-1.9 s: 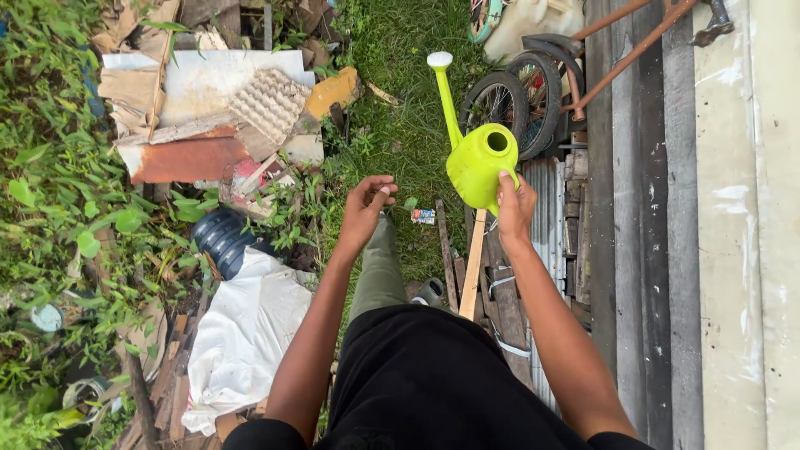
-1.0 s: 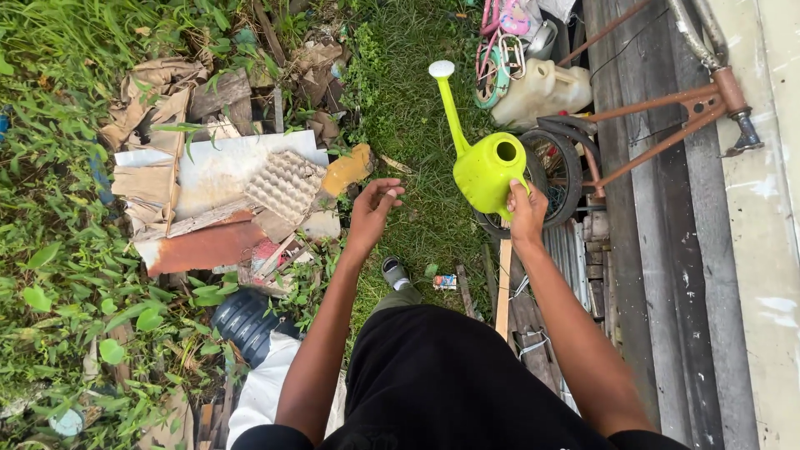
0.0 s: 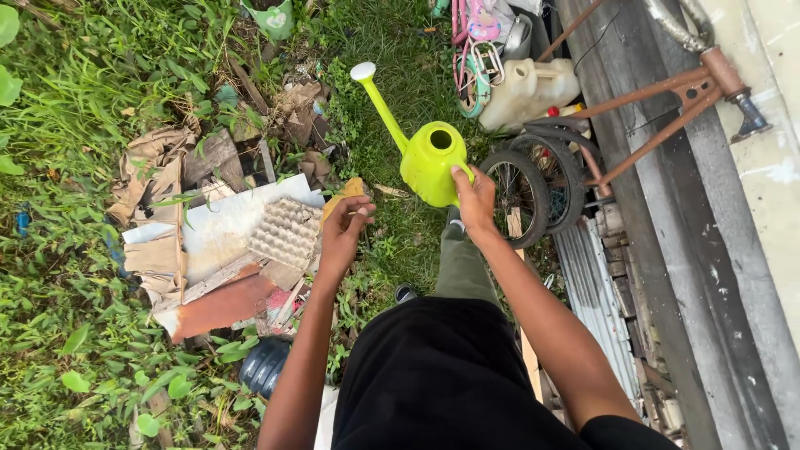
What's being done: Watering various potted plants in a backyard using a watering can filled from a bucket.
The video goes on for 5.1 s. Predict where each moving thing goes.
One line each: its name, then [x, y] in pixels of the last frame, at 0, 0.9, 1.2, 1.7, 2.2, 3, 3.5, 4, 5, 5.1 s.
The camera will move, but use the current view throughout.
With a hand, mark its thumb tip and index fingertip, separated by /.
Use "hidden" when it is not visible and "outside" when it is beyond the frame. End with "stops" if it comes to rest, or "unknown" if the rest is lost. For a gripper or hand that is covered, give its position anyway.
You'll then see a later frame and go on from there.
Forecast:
lime green watering can: [434, 162] outside outside outside outside outside outside outside outside outside
left hand: [364, 210]/[367, 199] [435, 11]/[437, 5] outside outside outside outside outside outside outside outside
right hand: [457, 170]/[455, 183] outside outside outside outside outside outside outside outside outside

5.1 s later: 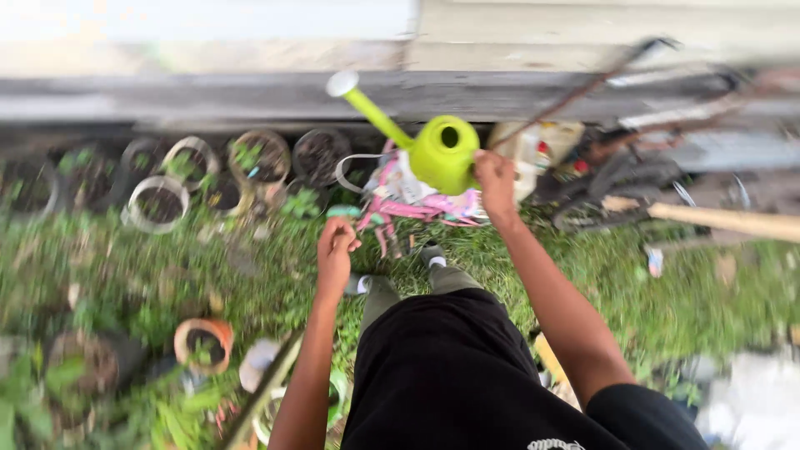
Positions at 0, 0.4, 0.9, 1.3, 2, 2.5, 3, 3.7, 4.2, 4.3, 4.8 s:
lime green watering can: [442, 155] [506, 168] [556, 190] [524, 176] [420, 160] [381, 163] [399, 161] [390, 160] [405, 159] [401, 160] [402, 146]
left hand: [349, 234]/[349, 234] [419, 205]/[417, 205] [460, 207]/[459, 206] [424, 206]/[424, 206] [350, 276]/[349, 273] [332, 322]/[330, 318] [334, 315]/[333, 313] [340, 311]/[337, 308] [341, 314]/[339, 310] [342, 308]/[340, 305] [342, 306]/[340, 303]
right hand: [480, 154]/[482, 175] [539, 174]/[527, 186] [588, 199]/[570, 216] [556, 178]/[540, 189] [443, 148]/[450, 165] [394, 147]/[398, 160] [406, 145]/[409, 153] [397, 141]/[402, 150] [405, 140]/[416, 147] [402, 142]/[415, 151] [401, 127]/[410, 133]

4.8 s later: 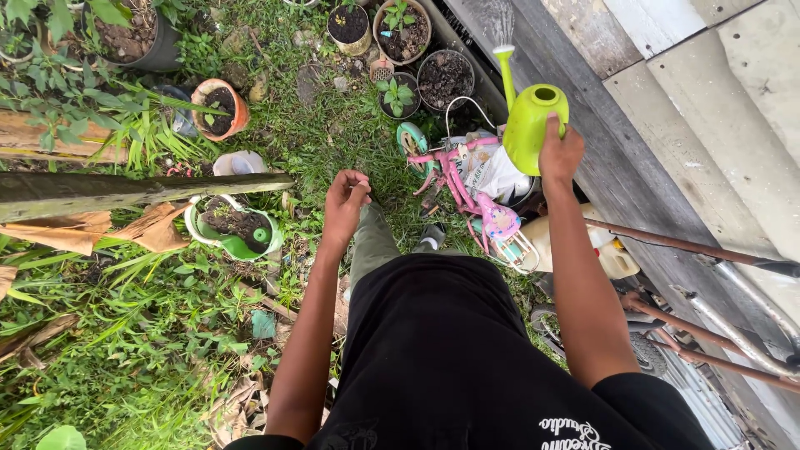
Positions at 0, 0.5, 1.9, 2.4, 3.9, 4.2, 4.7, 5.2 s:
lime green watering can: [534, 127] [529, 138] [548, 161] [538, 158] [487, 115] [478, 105] [480, 108] [499, 123]
left hand: [364, 184]/[365, 180] [365, 185]/[365, 180] [388, 178]/[387, 187] [391, 184]/[392, 191] [354, 191]/[355, 199] [348, 191]/[349, 200] [333, 184]/[336, 192] [336, 185]/[338, 191]
right hand: [553, 112]/[549, 126] [548, 122]/[541, 142] [566, 148]/[563, 163] [557, 146]/[555, 164] [498, 100]/[504, 119] [489, 83]/[500, 103] [485, 88]/[499, 105] [505, 111]/[517, 125]

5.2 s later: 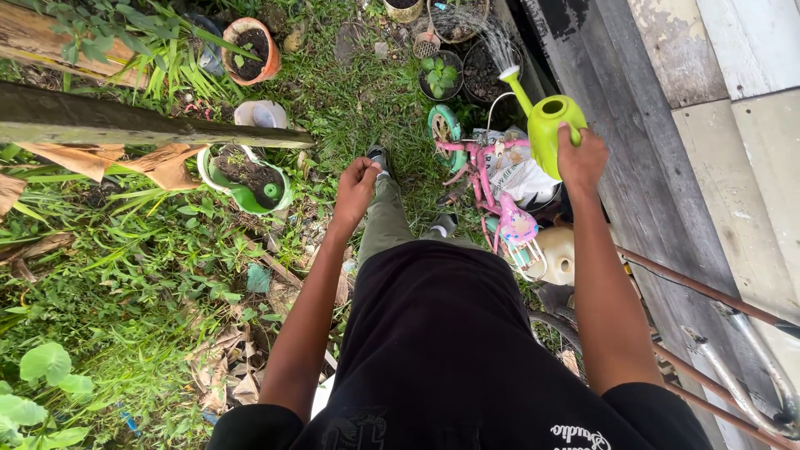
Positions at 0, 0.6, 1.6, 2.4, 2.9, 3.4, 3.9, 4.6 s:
lime green watering can: [555, 134] [560, 164] [590, 147] [580, 153] [588, 156] [590, 158] [594, 148] [592, 150]
left hand: [377, 166]/[377, 173] [401, 191]/[401, 197] [397, 180]/[400, 185] [394, 184]/[396, 190] [399, 189]/[400, 194] [395, 192]/[397, 196] [391, 195]/[393, 199] [400, 154]/[400, 162]
right hand: [565, 123]/[572, 140] [568, 154]/[575, 168] [609, 131]/[610, 147] [601, 133]/[600, 149] [604, 137]/[606, 152] [603, 141]/[605, 157] [613, 138]/[607, 149] [606, 137]/[610, 153]

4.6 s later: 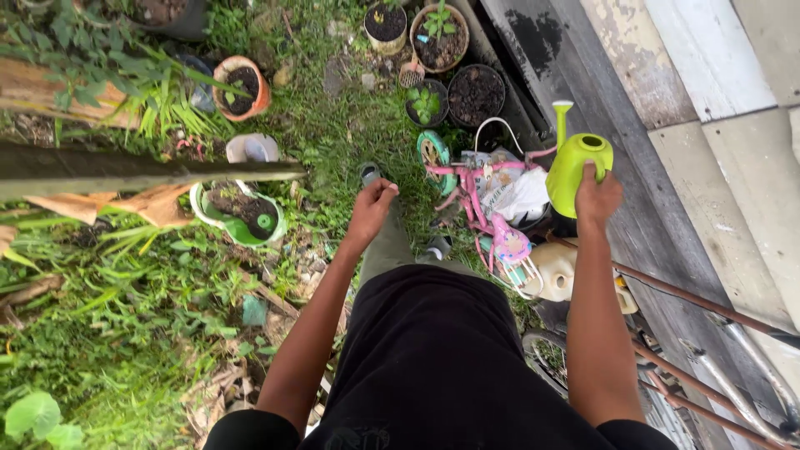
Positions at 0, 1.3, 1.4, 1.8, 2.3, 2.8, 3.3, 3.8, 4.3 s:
lime green watering can: [578, 174] outside outside outside outside outside outside outside outside
left hand: [394, 187]/[395, 194] [312, 63]/[314, 73] [310, 63]/[311, 73] [301, 62]/[301, 74] [308, 65]/[311, 74] [304, 71]/[307, 81] [314, 70]/[316, 78] [318, 60]/[320, 71] [334, 19]/[331, 33]
right hand: [590, 161]/[595, 175] outside outside outside outside outside outside outside outside

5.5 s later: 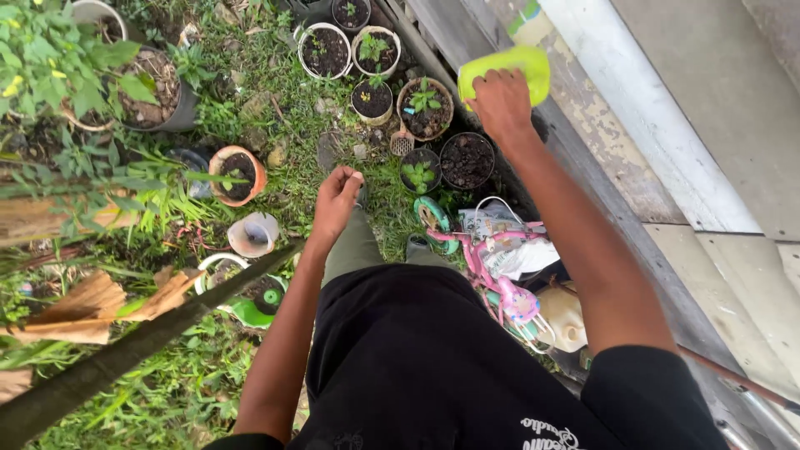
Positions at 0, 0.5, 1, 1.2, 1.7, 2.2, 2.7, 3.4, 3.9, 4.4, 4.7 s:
lime green watering can: [505, 79] [471, 85] [443, 41] [441, 33] [442, 37] [447, 48] [447, 57] [445, 22] [459, 23] [465, 27] [466, 24]
left hand: [358, 175]/[358, 183] [332, 124]/[332, 132] [312, 93]/[312, 97] [306, 86]/[307, 90] [314, 73]/[314, 80] [308, 79]/[310, 84] [313, 89]/[313, 94] [315, 95]/[314, 100] [319, 99]/[319, 105] stops
right hand: [466, 104]/[479, 91] [476, 55]/[492, 65] [443, 10]/[460, 20] [442, 5]/[459, 17] [441, 7]/[457, 23] [449, 14]/[468, 20] [450, 21]/[469, 33] [407, 53]/[420, 42] [425, 60]/[437, 48] [429, 62]/[443, 49] [431, 60]/[444, 47]

